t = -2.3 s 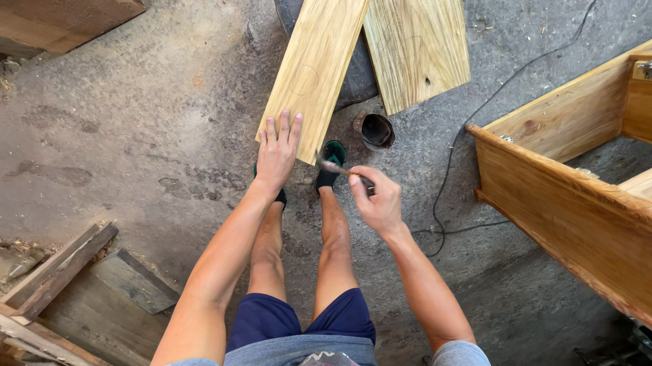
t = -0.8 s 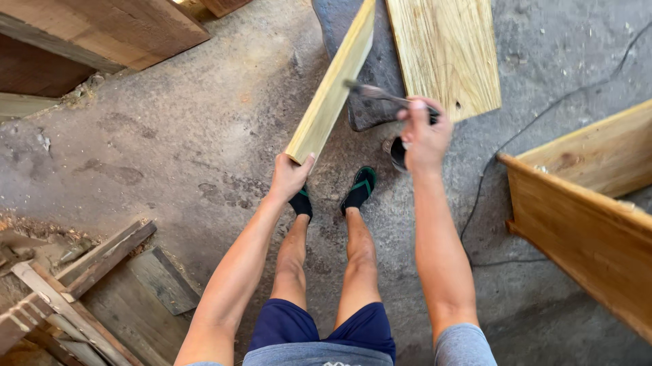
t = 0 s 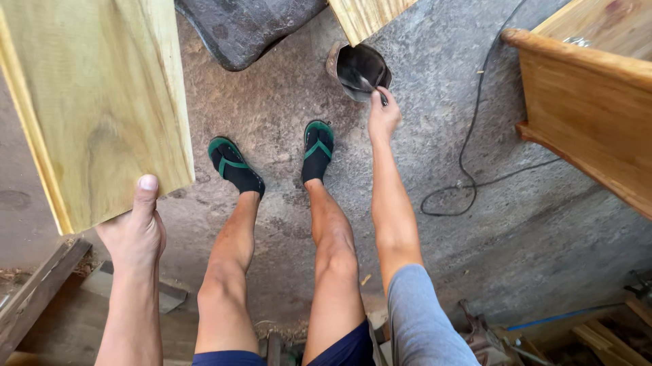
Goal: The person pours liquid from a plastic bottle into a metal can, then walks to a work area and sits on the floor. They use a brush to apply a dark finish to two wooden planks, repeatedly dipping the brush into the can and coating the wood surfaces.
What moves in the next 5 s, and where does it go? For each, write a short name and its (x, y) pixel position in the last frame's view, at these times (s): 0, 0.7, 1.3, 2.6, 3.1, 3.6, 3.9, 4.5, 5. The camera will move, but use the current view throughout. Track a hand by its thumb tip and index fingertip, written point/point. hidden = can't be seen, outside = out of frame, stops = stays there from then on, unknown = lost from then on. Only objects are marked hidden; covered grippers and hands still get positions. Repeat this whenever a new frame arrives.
narrow light wooden plank: (97, 107) (35, 22) outside outside outside outside outside outside outside
dark-handled paintbrush: (375, 90) (337, 145) (23, 182) outside outside outside outside outside (351, 23)
left hand: (152, 184)/(112, 163) (115, 177)/(92, 151) (78, 186)/(7, 142) (46, 187)/outside (75, 198)/(1, 152) (80, 190)/(25, 148) (83, 194)/(24, 149) (98, 190)/(40, 148) (117, 95)/(53, 57)
right hand: (374, 96)/(378, 92) (392, 160)/(388, 144) (52, 200)/(64, 164) outside outside outside outside outside (426, 48)/(414, 41)

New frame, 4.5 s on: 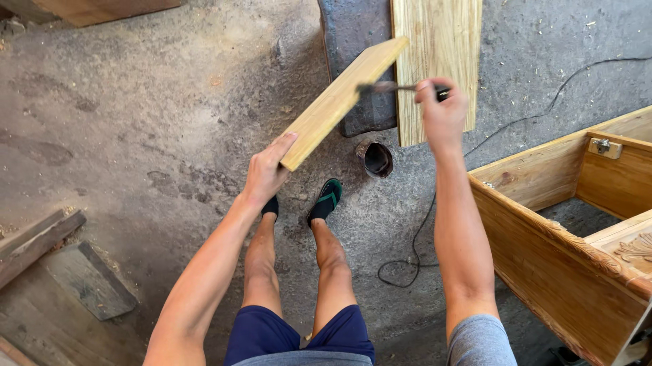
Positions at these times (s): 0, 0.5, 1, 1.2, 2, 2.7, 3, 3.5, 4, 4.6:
narrow light wooden plank: (342, 100) (342, 54) (354, 53) (346, 78) stops
wide wooden plank with a dark knot: (438, 63) (438, 63) (438, 63) (438, 63) (438, 63) (438, 63) (438, 63) (438, 63) (438, 63) (447, 102)
dark-handled paintbrush: (400, 87) (423, 140) (421, 161) (422, 165) (219, 198) (138, 237) (130, 245) (143, 252) (274, 258) (348, 246)
small white lighter: hidden (431, 190) (427, 205) (427, 212) (375, 204) (354, 174) (349, 139) (358, 169) (432, 179) (427, 145)
left hand: (288, 165)/(294, 138) (324, 130)/(312, 107) (352, 115)/(337, 84) (348, 131)/(330, 105) (234, 192)/(241, 192) (153, 232)/(159, 233) (143, 237)/(150, 239) (157, 243)/(164, 244) (282, 269)/(276, 264) (362, 254)/(335, 241)
right hand: (422, 81)/(418, 83) (449, 158)/(444, 155) (442, 180)/(438, 173) (439, 183)/(435, 177) (389, 187)/(378, 180) (364, 158)/(349, 170) (358, 128)/(345, 137) (378, 155)/(352, 164) (426, 167)/(421, 167) (440, 128)/(433, 127)

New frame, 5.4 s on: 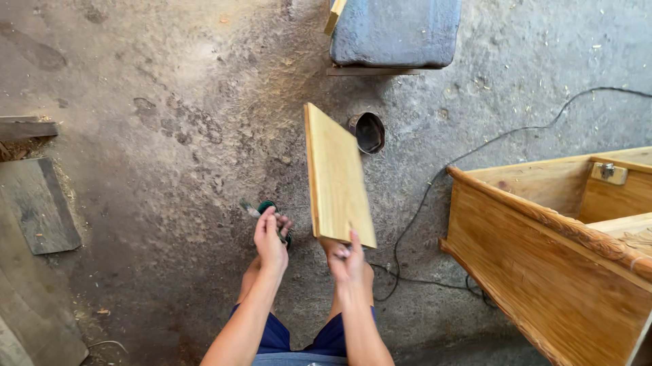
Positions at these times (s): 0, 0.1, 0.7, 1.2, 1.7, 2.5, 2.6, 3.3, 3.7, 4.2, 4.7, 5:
wide wooden plank with a dark knot: (338, 175) (311, 169) (292, 135) (297, 161) (291, 157) (296, 145) (298, 143) (296, 147) (286, 149) (289, 155) (284, 140) (282, 139)
dark-handled paintbrush: (261, 217) (252, 209) (263, 163) (277, 157) (274, 153) (383, 126) (387, 134) (374, 131) (387, 137) (378, 136) (397, 148) (397, 144)
small white lighter: (343, 251) (321, 240) (303, 188) hidden hidden hidden hidden hidden hidden hidden hidden hidden
left hand: (270, 216)/(273, 209) (268, 213)/(267, 202) (290, 165)/(279, 157) (292, 173)/(288, 162) (291, 168)/(284, 162) (285, 157)/(277, 151) (284, 156)/(277, 149) (281, 161)/(274, 156) (274, 150)/(271, 150) (273, 158)/(274, 153) (267, 145)/(261, 144) (266, 144)/(261, 143)
right hand: (355, 233)/(350, 228) (332, 218)/(327, 217) (305, 165)/(295, 169) (297, 189)/(292, 183) (282, 167)/(270, 156) (381, 121)/(380, 122) (388, 129)/(391, 133) (377, 128)/(382, 128) (395, 136)/(396, 136) (381, 133)/(385, 132) (407, 145)/(405, 150) (409, 145)/(406, 146)

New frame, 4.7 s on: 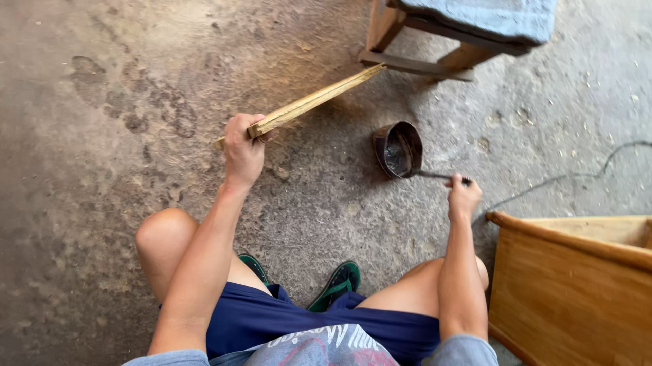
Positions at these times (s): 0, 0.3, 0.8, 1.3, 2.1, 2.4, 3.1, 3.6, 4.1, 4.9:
dark-handled paintbrush: (440, 176) (450, 165) (345, 115) (329, 109) (319, 111) (359, 90) (385, 82) (418, 152) (428, 170) (419, 88)
right hand: (457, 173)/(451, 180) (470, 166)/(465, 168) (374, 104)/(368, 104) (352, 98)/(351, 98) (347, 115)/(343, 109) (375, 94)/(371, 89) (400, 80)/(399, 77) (425, 149)/(430, 149) (443, 168)/(440, 171) (439, 85)/(438, 88)

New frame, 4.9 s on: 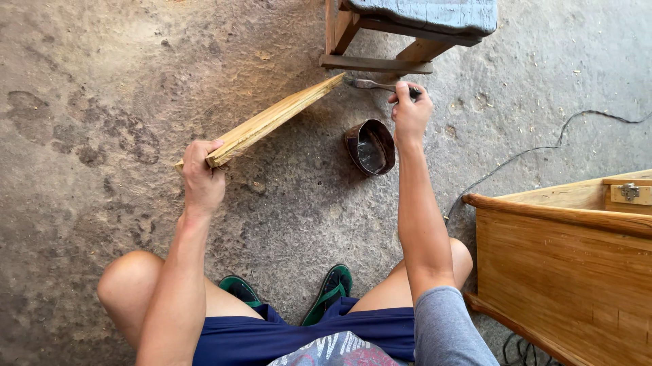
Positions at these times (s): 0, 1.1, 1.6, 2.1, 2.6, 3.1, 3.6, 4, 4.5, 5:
wide wooden plank with a dark knot: (273, 118) (268, 119) (266, 116) (262, 119) (260, 115) (258, 115) (265, 112) (264, 115) (276, 115) (275, 112)
dark-handled paintbrush: (382, 86) (352, 77) (323, 92) (316, 98) (254, 132) (228, 136) (225, 146) (285, 111) (391, 146) (408, 164)
left hand: (227, 150)/(221, 148) (219, 155)/(219, 148) (223, 150)/(220, 145) (226, 149)/(219, 143) (224, 139)/(222, 139) (226, 135)/(220, 135) (226, 138)/(219, 137) (231, 143)/(218, 137) (231, 149)/(218, 142) (230, 145)/(214, 139)
right hand: (401, 81)/(401, 85) (363, 65)/(365, 70) (333, 84)/(333, 88) (328, 87)/(330, 89) (266, 127)/(270, 121) (237, 144)/(237, 129) (244, 154)/(240, 140) (303, 105)/(301, 97) (396, 141)/(400, 139) (425, 157)/(426, 160)

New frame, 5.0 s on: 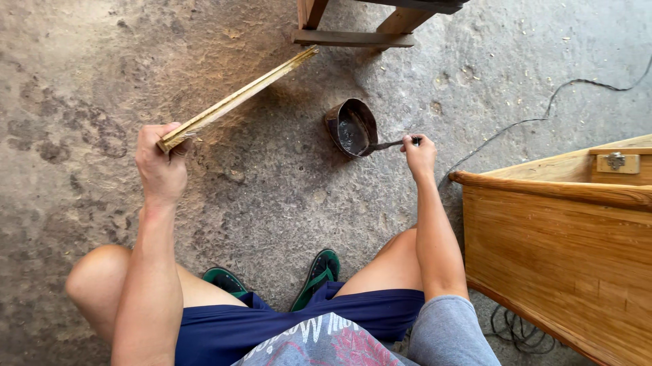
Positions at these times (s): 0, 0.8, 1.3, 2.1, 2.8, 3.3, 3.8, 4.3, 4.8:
wide wooden plank with a dark knot: (238, 99) (230, 100) (224, 101) (210, 106) (222, 107) (226, 113) (225, 111) (227, 114) (225, 105)
dark-handled paintbrush: (389, 145) (291, 99) (211, 107) (241, 80) (299, 67) (282, 85) (274, 96) (368, 124) (385, 142)
left hand: (193, 137)/(173, 131) (198, 135)/(182, 127) (190, 124)/(186, 126) (185, 131)/(170, 130) (175, 145)/(168, 135) (182, 146)/(177, 140) (180, 149)/(174, 144) (177, 151)/(171, 145) (173, 146)/(157, 140)
right hand: (406, 137)/(408, 140) (321, 84)/(315, 84) (228, 102)/(226, 93) (262, 69)/(255, 65) (306, 55)/(313, 57) (287, 71)/(293, 75) (280, 93)/(285, 88) (376, 115)/(379, 115) (399, 135)/(401, 137)

